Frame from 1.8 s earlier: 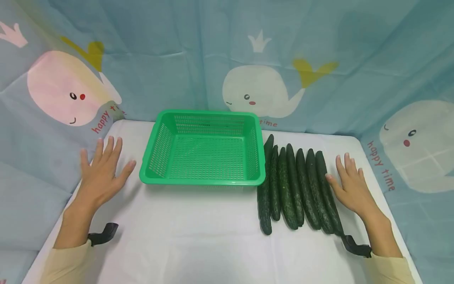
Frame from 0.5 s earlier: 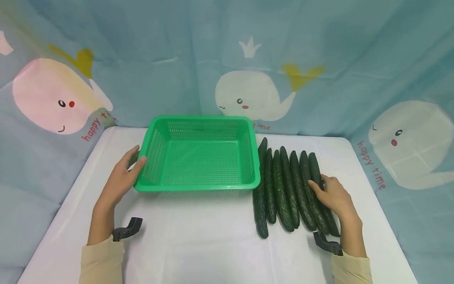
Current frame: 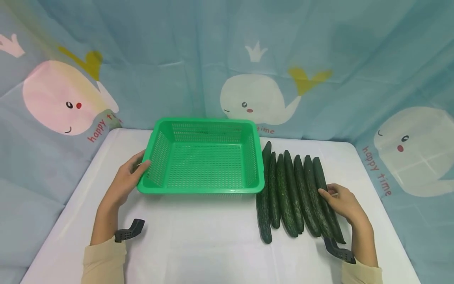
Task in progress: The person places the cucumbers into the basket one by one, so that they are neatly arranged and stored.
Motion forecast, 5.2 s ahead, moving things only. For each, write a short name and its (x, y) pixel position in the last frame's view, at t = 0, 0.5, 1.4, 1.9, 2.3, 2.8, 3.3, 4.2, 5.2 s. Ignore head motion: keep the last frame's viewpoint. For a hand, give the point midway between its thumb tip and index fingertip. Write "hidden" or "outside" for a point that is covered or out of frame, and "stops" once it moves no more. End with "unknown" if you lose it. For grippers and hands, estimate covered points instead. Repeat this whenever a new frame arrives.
dark green cucumber: (326, 200) (326, 199) (327, 197) (328, 183) (316, 175) (288, 167) (264, 161) (221, 159) (205, 180)
right hand: (321, 189) (323, 189) (326, 186) (325, 177) (312, 172) (282, 167) (256, 161) (215, 160) (197, 170)

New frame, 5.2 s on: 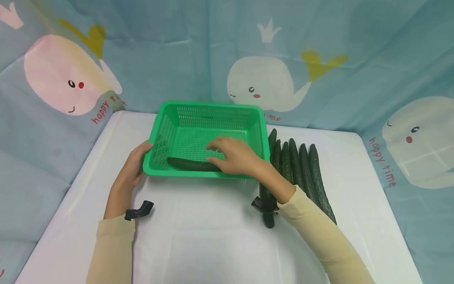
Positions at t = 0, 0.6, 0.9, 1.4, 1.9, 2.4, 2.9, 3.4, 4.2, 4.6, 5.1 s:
right hand: (201, 156) (217, 154) (234, 151) (267, 153) (288, 158) (303, 159) (310, 162) (313, 166) (315, 175) (318, 176) (319, 176)

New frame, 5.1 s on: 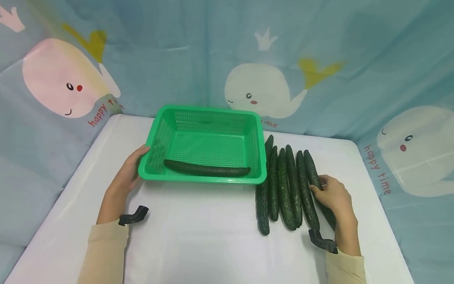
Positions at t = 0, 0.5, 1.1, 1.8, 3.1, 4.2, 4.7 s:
dark green cucumber: (318, 191) (320, 190) (325, 185) (315, 172) (257, 147) (217, 146) (211, 146)
right hand: (314, 182) (316, 183) (320, 177) (308, 165) (248, 146) (205, 146) (199, 145)

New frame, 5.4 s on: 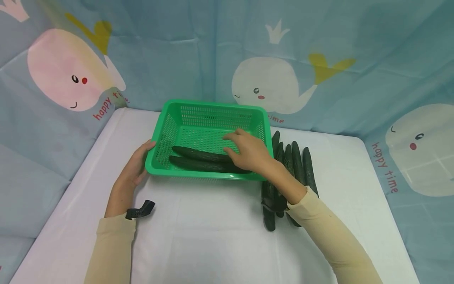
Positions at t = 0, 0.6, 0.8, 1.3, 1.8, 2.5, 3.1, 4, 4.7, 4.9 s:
dark green cucumber: (311, 185) (311, 185) (311, 185) (311, 185) (311, 185) (311, 185) (311, 185) (315, 189) (320, 190) (320, 190)
right hand: (219, 145) (234, 141) (242, 141) (264, 148) (291, 161) (308, 167) (308, 171) (311, 177) (315, 183) (315, 183)

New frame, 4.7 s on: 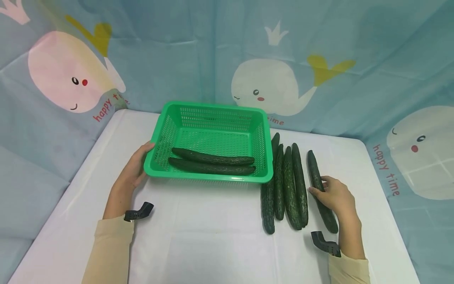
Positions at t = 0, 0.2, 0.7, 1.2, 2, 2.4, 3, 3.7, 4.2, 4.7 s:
dark green cucumber: (319, 192) (319, 193) (320, 188) (314, 173) (281, 152) (262, 139) (230, 133) (218, 140) (213, 147) (213, 142)
right hand: (315, 185) (315, 185) (316, 181) (310, 168) (275, 150) (255, 139) (224, 134) (211, 140) (212, 132) (227, 141)

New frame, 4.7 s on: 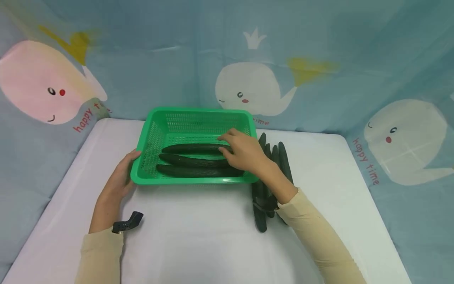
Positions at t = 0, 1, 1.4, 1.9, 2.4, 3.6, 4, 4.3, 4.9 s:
dark green cucumber: (288, 181) (288, 181) (288, 181) (288, 181) (289, 182) (294, 182) (300, 184) stops
right hand: (215, 144) (275, 158) (289, 163) (286, 168) (283, 173) (292, 177) (298, 179) (296, 180) (293, 182)

